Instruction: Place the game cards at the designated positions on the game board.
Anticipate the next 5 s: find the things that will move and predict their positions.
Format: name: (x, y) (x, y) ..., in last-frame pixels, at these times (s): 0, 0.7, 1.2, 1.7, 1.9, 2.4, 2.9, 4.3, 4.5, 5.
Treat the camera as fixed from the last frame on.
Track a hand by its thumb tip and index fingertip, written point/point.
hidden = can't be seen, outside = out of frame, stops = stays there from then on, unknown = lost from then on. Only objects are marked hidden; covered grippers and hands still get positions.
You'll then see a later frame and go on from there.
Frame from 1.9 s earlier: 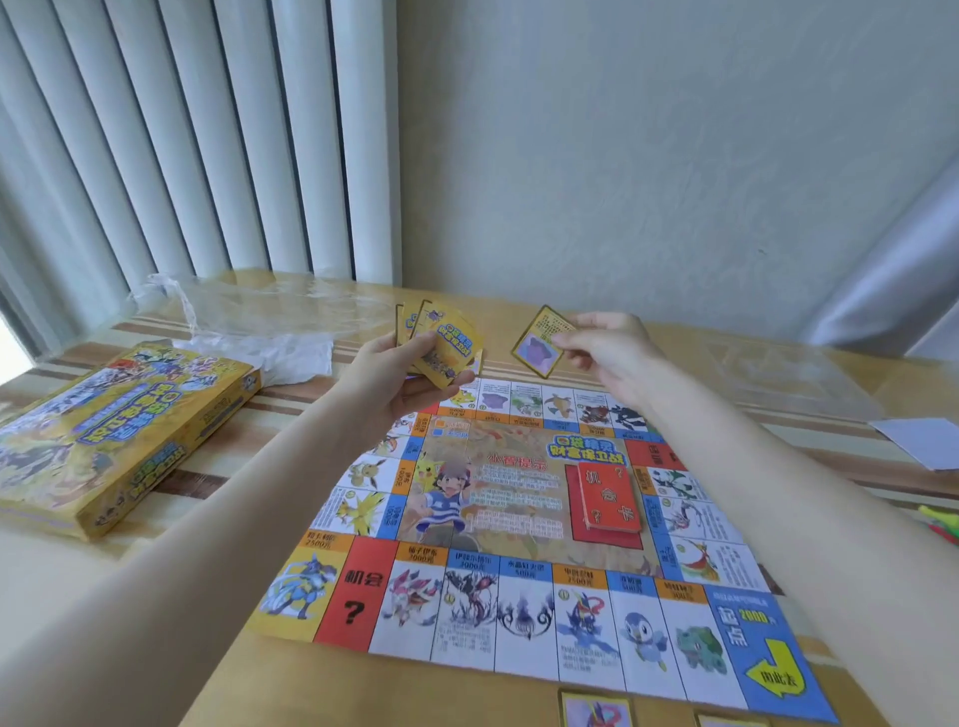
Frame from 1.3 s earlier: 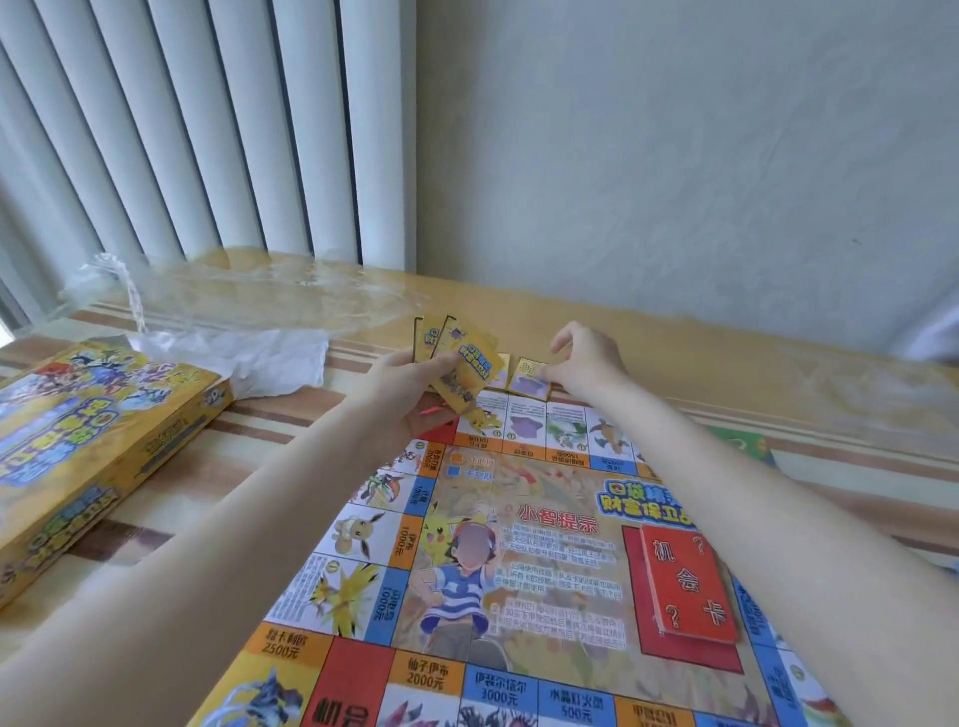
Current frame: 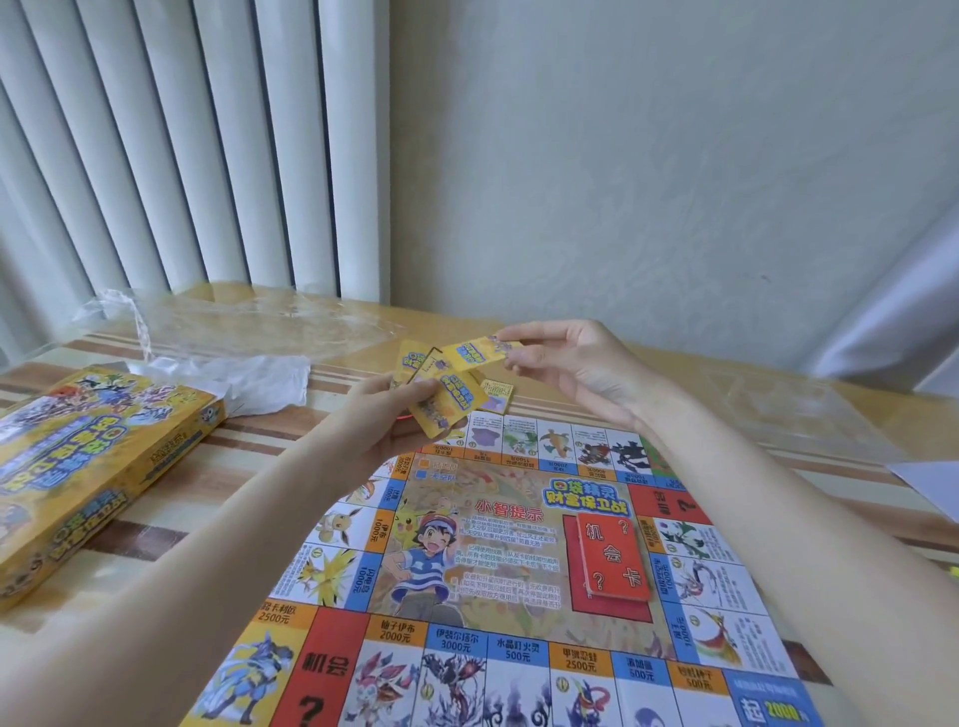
fan of yellow cards: (437, 394) (447, 402) (446, 406) (423, 392) (429, 394) (418, 390) (421, 391) (472, 378) (499, 387) (525, 408)
yellow card with green creature: (475, 354) (535, 396) (517, 400) hidden hidden hidden hidden hidden hidden hidden
left hand: (441, 384)/(449, 388) (447, 394)/(453, 395) (448, 396)/(453, 396) (421, 383)/(423, 385) (428, 387)/(429, 387) (418, 386)/(415, 388) (420, 388)/(417, 388) (478, 375)/(485, 375) (498, 383)/(516, 385) (523, 400)/(528, 405)
right hand: (511, 362)/(497, 344) (539, 391)/(532, 380) (510, 389)/(510, 378) (471, 399)/(483, 381) (477, 402)/(476, 384) (447, 397)/(439, 378) (469, 363)/(465, 352) (506, 357)/(509, 367) (541, 347)/(543, 380) (590, 403)/(597, 368)

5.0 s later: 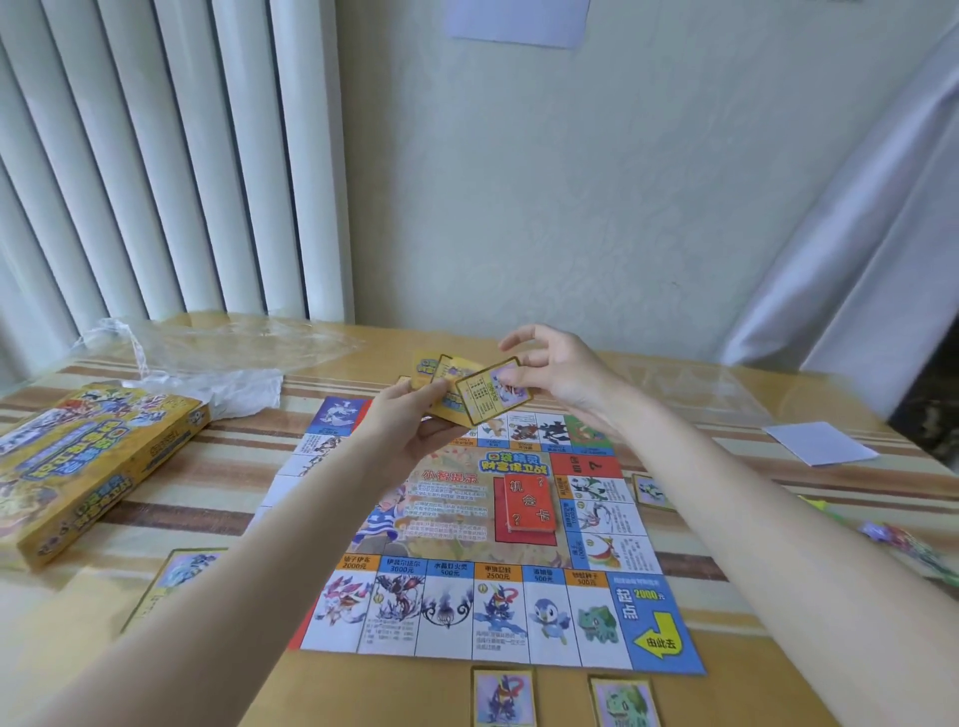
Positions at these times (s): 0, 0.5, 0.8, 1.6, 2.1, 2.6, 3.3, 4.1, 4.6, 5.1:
fan of yellow cards: (450, 387) (434, 397) (372, 398) (213, 399) (255, 401) (312, 415) (296, 410) (284, 390) (247, 383) (253, 407)
yellow card with pink creature: (491, 390) (477, 401) (415, 402) (286, 418) (310, 423) (354, 409) (325, 421) (314, 394) (275, 389) (278, 411)
yellow card with orange creature: hidden hidden hidden hidden hidden hidden (346, 383) (375, 400) (349, 394) (307, 419)
yellow card with dark red creature: hidden hidden hidden hidden hidden hidden (289, 402) (274, 385) (234, 376) (251, 401)
left hand: (448, 381)/(451, 385) (441, 390)/(446, 395) (378, 389)/(386, 392) (207, 393)/(214, 392) (249, 397)/(256, 397) (312, 409)/(316, 407) (308, 419)/(309, 414) (293, 400)/(289, 397) (250, 390)/(245, 385) (266, 418)/(268, 413)
right hand: (498, 380)/(500, 353) (504, 397)/(503, 388) (443, 409)/(438, 394) (311, 414)/(312, 408) (335, 416)/(327, 408) (350, 377)/(343, 396) (381, 392)/(367, 392) (387, 405)/(358, 365) (344, 418)/(347, 367) (323, 408)/(315, 427)

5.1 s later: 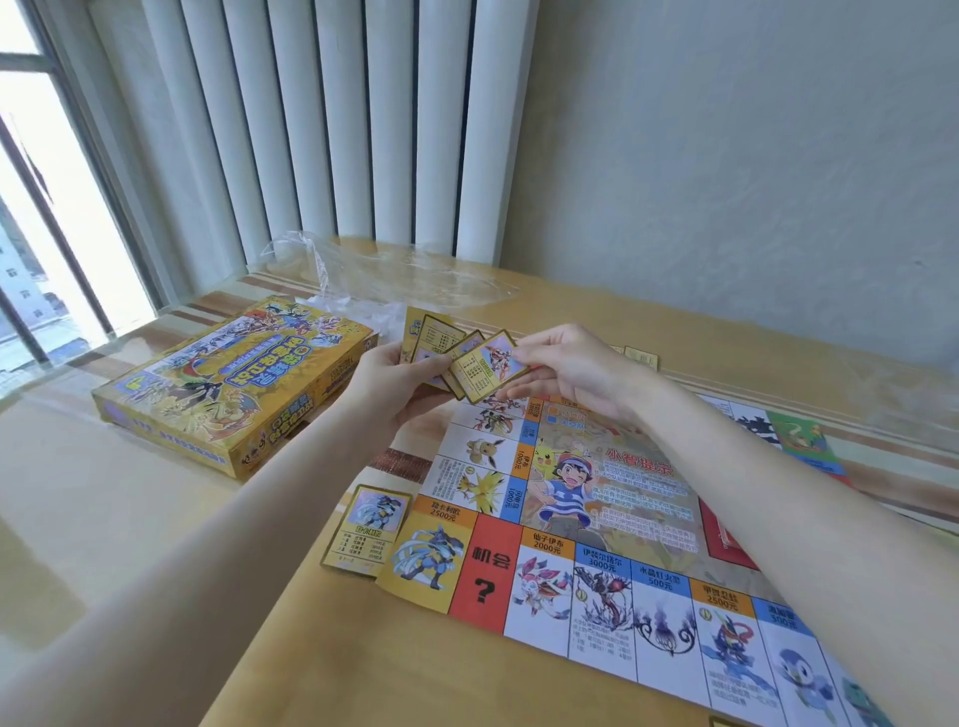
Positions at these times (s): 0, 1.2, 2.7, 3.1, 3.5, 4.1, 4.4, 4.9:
fan of yellow cards: (437, 345) (462, 327) (449, 312) (453, 316) (478, 324) (557, 418) (574, 444) (552, 412)
yellow card with pink creature: (462, 354) (488, 336) (471, 325) (476, 328) (504, 324) (567, 400) (586, 421) (562, 396)
yellow card with orange creature: (489, 367) (487, 367) (516, 355) (529, 351) (521, 357) (561, 441) (577, 460) (556, 430)
yellow card with dark red creature: (436, 339) (459, 320) (441, 300) (443, 306) (470, 321) (541, 374) (569, 383) (561, 376)
left hand: (448, 360)/(452, 354) (462, 336)/(467, 322) (451, 322)/(452, 309) (455, 326)/(456, 316) (488, 350)/(497, 337) (541, 419)/(559, 388) (556, 440)/(574, 402) (537, 417)/(553, 381)
right hand: (508, 358)/(494, 377) (516, 360)/(518, 356) (524, 337)/(524, 331) (529, 330)/(524, 326) (533, 339)/(535, 329) (529, 357)/(558, 351) (571, 361)/(563, 360) (573, 379)/(566, 356)

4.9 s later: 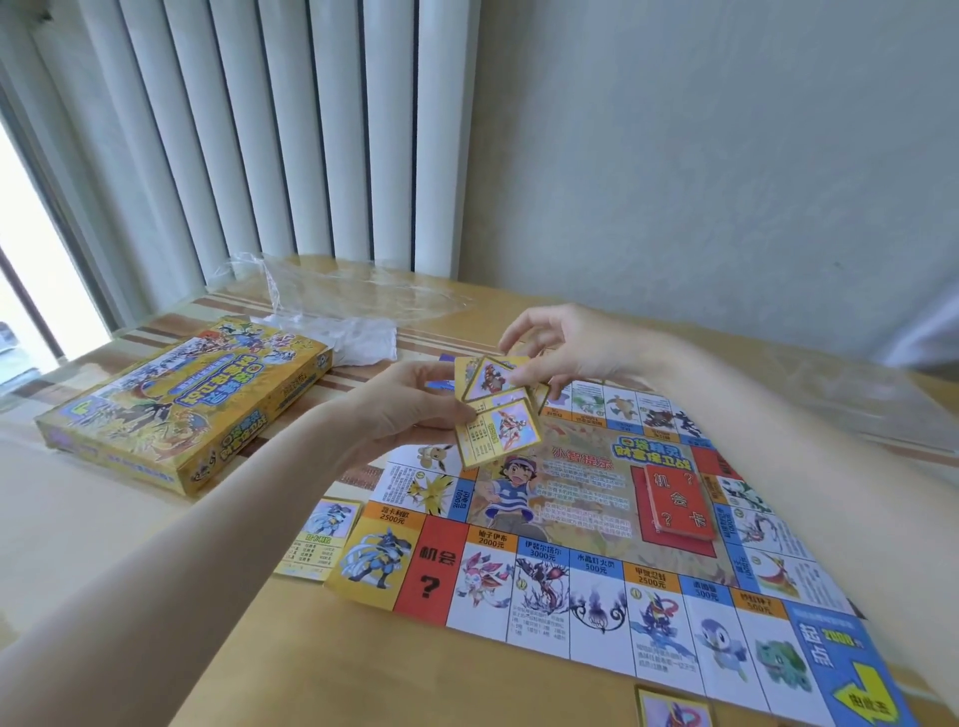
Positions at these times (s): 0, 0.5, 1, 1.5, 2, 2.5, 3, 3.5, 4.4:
fan of yellow cards: (493, 415) (557, 408) (582, 387) (598, 399) (588, 387) (548, 358) (385, 363) (344, 389) (804, 472)
yellow card with orange creature: (498, 432) (559, 425) (583, 398) (599, 409) (588, 390) (550, 362) (385, 363) (344, 389) (809, 473)
yellow card with dark red creature: (502, 381) (637, 329) (648, 378) hidden hidden hidden (639, 374) stops
yellow card with brown creature: (468, 375) (560, 378) (579, 359) (594, 363) (623, 370) (596, 359) (415, 422) (364, 437) (363, 432)
left hand: (479, 420)/(493, 385) (541, 409)/(549, 383) (564, 387)/(569, 369) (581, 396)/(593, 374) (581, 375)/(592, 356) (538, 355)/(545, 328) (371, 375)/(376, 350) (329, 407)/(334, 387) (803, 452)/(842, 477)
right hand: (511, 382)/(504, 361) (638, 311)/(632, 308) (646, 368)/(638, 375) (599, 359)/(588, 353) (640, 353)/(622, 353) (606, 353)/(595, 320) (423, 431)/(431, 403) (371, 433)/(392, 415) (942, 516)/(916, 504)

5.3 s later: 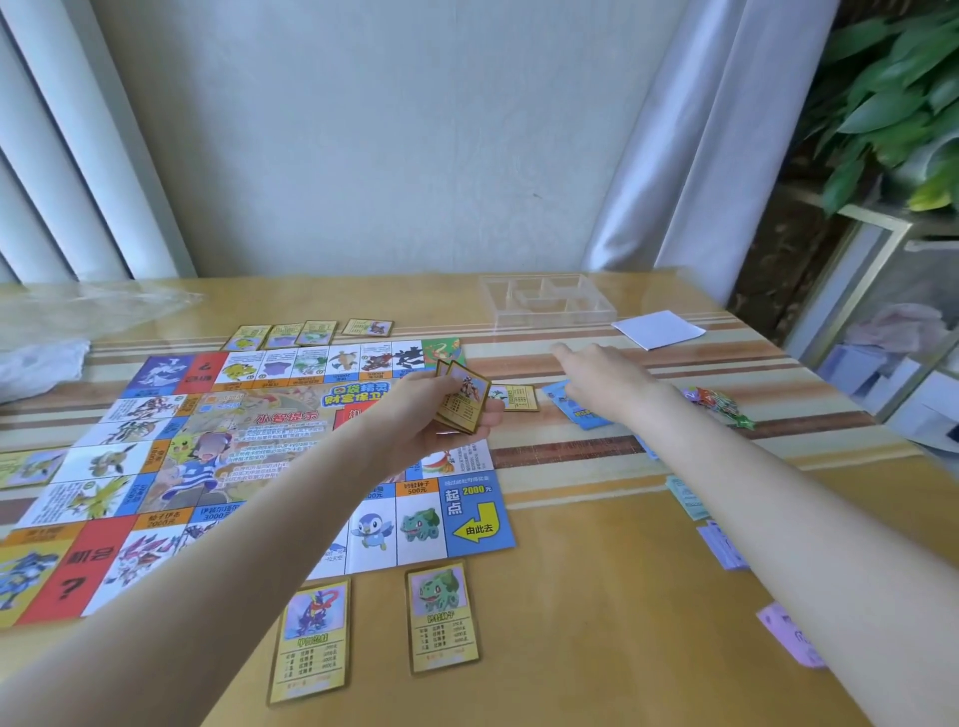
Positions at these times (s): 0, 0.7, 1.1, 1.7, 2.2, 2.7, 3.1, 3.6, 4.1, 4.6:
fan of yellow cards: (462, 397) (476, 400) (462, 382) (332, 341) (301, 355) (222, 442) hidden hidden hidden hidden
stack of blue cards: (577, 405) (556, 359) (542, 330) (383, 342) (344, 383) (278, 465) (256, 523) (260, 523) (260, 518) (252, 509)
blue card with penguin: hidden hidden (530, 310) (390, 328) (365, 387) (414, 442) (399, 572) (381, 617) (374, 630) (372, 633)
blue card with red winged creature: hidden hidden hidden hidden hidden (286, 480) (267, 538) (274, 533) (271, 528) (265, 522)
left hand: (462, 382)/(484, 393) (477, 383)/(501, 396) (461, 368)/(487, 375) (376, 345)/(399, 328) (346, 393)/(372, 374) (281, 489)/(296, 455) (257, 544)/(274, 513) (262, 544)/(280, 509) (258, 545)/(278, 501) (262, 534)/(269, 495)
right hand: (591, 371)/(567, 370) (579, 388)/(568, 384) (549, 307)/(533, 277) (402, 324)/(404, 309) (382, 401)/(363, 331) (422, 432)/(370, 416) (398, 580)/(381, 522) (364, 636)/(360, 564) (355, 641)/(355, 569) (297, 484)/(312, 484)

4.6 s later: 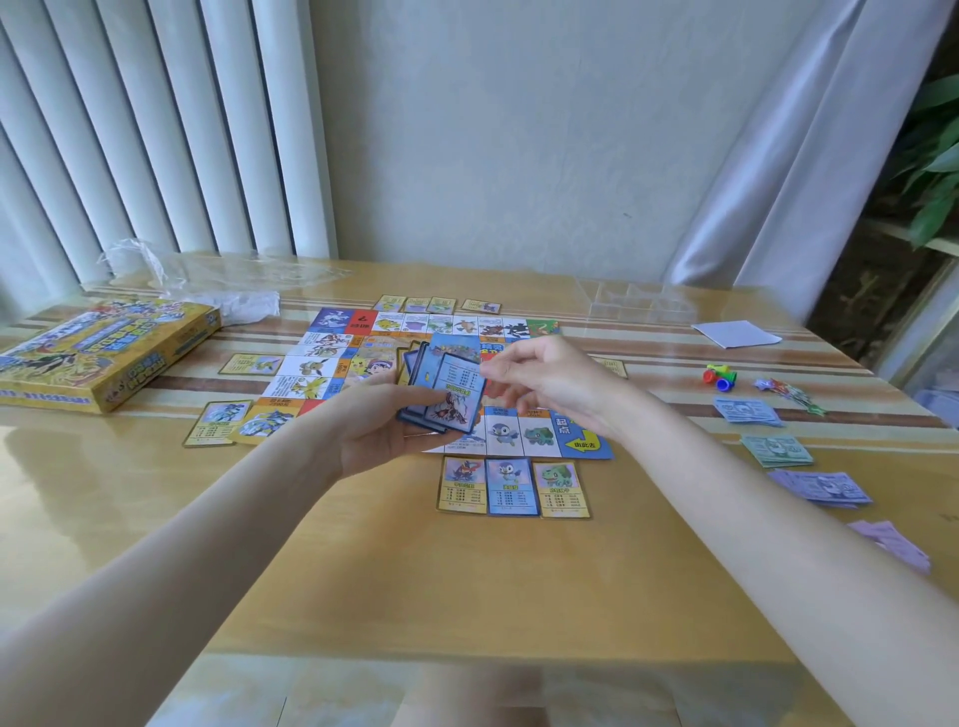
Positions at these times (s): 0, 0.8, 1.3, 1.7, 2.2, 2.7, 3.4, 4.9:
fan of yellow cards: hidden (334, 326) (315, 329) (270, 352) (273, 344) (314, 336) (315, 344) (204, 285)
stack of blue cards: (441, 387) (371, 336) (353, 345) (311, 367) (312, 358) (352, 354) (349, 357) (247, 290)
blue card with red winged creature: (454, 393) (456, 367) (396, 406) (365, 473) (368, 480) stops
blue card with pale picture: hidden (377, 328) (358, 339) (316, 359) (318, 349) (360, 348) (380, 312) (376, 315)
left hand: (448, 403)/(449, 383) (373, 338)/(383, 344) (356, 346)/(365, 350) (310, 368)/(321, 371) (315, 359)/(324, 359) (355, 358)/(359, 357) (358, 365)/(379, 371) (262, 298)/(264, 292)
right hand: (477, 370)/(480, 378) (470, 361)/(468, 343) (406, 425)/(369, 369) (357, 474)/(352, 439) (414, 345)/(407, 359) (398, 341)/(392, 355) (408, 322)/(400, 313) (380, 318)/(370, 282)

